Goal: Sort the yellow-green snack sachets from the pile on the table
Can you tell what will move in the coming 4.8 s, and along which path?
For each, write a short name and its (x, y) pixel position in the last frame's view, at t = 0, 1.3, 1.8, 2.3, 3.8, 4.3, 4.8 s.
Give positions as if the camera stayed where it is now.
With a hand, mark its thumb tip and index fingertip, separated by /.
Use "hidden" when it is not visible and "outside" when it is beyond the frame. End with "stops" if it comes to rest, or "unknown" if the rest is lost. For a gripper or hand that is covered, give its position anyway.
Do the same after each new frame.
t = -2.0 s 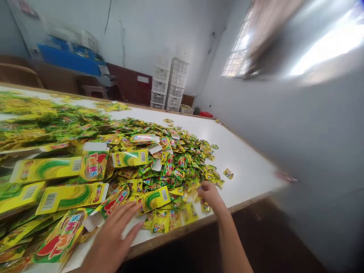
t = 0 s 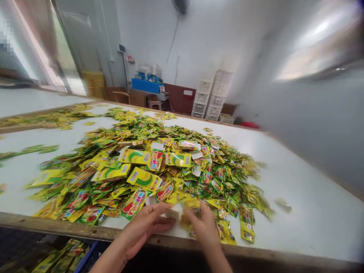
yellow-green Twins carton: (169, 213) hidden hidden (168, 229) hidden hidden hidden
yellow-green Twins carton: (164, 192) (164, 192) (164, 192) (164, 192) (164, 192) (164, 192) (157, 196)
bunch of yellow-green sachets: hidden hidden hidden hidden (205, 224) (200, 225) (193, 221)

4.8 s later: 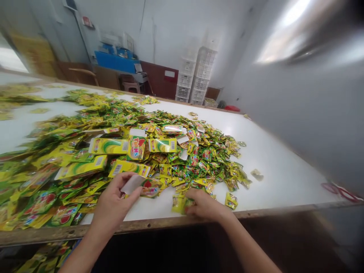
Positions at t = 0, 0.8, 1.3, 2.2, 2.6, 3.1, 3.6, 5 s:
yellow-green Twins carton: (143, 187) (177, 196) (164, 206) (160, 203) (163, 205) (163, 203) (164, 202) hidden
bunch of yellow-green sachets: (183, 203) (188, 186) (168, 194) (160, 199) hidden hidden hidden hidden
left hand: (145, 188)/(140, 178) (186, 204)/(181, 187) (167, 205)/(167, 204) (165, 206)/(167, 197) (162, 201)/(167, 193) (159, 195)/(159, 188) (159, 203)/(162, 194) unknown
right hand: (191, 211)/(189, 204) (184, 186)/(183, 181) (174, 198)/(169, 195) (165, 198)/(164, 201) (169, 202)/(168, 198) (168, 191)/(165, 189) (166, 197)/(166, 195) (201, 162)/(204, 157)

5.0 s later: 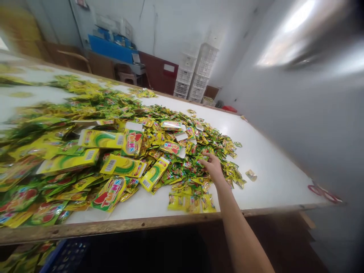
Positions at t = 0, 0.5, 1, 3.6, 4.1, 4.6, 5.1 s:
yellow-green Twins carton: (155, 173) (160, 170) (145, 182) hidden hidden (147, 206) (152, 197)
bunch of yellow-green sachets: (189, 202) (193, 202) (176, 205) hidden hidden hidden (161, 186)
right hand: (198, 160)/(201, 156) (207, 193)/(200, 192) (182, 202)/(182, 196) unknown

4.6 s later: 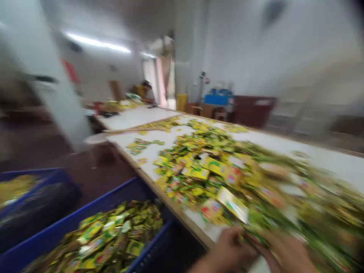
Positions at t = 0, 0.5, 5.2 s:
left hand: (260, 249)/(260, 242) (257, 241)/(261, 230) unknown
right hand: (258, 235)/(258, 232) (267, 236)/(262, 228) (264, 250)/(257, 235)

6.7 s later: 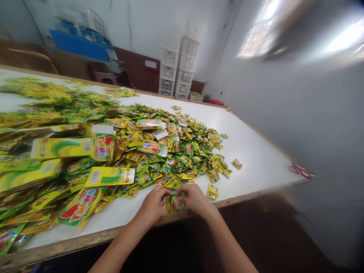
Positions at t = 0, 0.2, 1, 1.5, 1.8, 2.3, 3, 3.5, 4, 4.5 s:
yellow-green Twins carton: (104, 146) (104, 146) (138, 191) (142, 208) (138, 210) (140, 210) (142, 211) (145, 204) (146, 206) (148, 208)
bunch of yellow-green sachets: (175, 202) (173, 199) (168, 177) (146, 189) (135, 195) (136, 202) hidden hidden hidden hidden
left hand: (165, 201)/(171, 195) (170, 202)/(171, 195) (134, 189)/(138, 185) (143, 201)/(145, 196) (141, 205)/(142, 195) (140, 210)/(142, 195) (137, 203)/(147, 193) (142, 197)/(145, 189) (143, 195)/(146, 188) (148, 208)/(151, 194)
right hand: (180, 197)/(176, 194) (178, 200)/(172, 196) (166, 179)/(168, 176) (149, 190)/(150, 192) (144, 200)/(143, 199) (143, 203)/(139, 210) (149, 196)/(149, 193) (149, 192)/(147, 189) (146, 191)/(148, 190) (153, 202)/(150, 197)

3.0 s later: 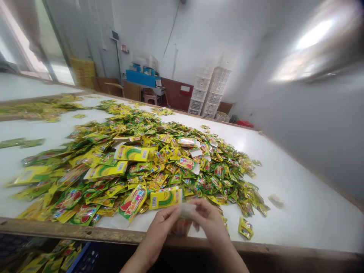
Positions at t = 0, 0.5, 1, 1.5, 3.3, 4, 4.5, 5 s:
yellow-green Twins carton: (166, 199) (166, 199) (166, 199) (166, 199) (166, 195) (168, 202) (190, 202) (189, 210)
yellow-green Twins carton: (133, 202) (133, 202) (133, 202) (133, 202) hidden (142, 207) (146, 216) (146, 216)
bunch of yellow-green sachets: hidden hidden hidden hidden (203, 202) (200, 201) (203, 192) (192, 204)
left hand: (182, 211)/(188, 205) (186, 207)/(186, 201) (184, 205)/(186, 200) (185, 220)/(190, 206) (162, 200)/(161, 188) (178, 209)/(173, 192) (190, 205)/(189, 196) (192, 215)/(186, 201)
right hand: (192, 208)/(190, 205) (191, 204)/(187, 201) (188, 202)/(188, 202) (193, 215)/(192, 210) (212, 200)/(219, 196) (206, 208)/(207, 197) (202, 195)/(204, 191) (192, 208)/(185, 200)

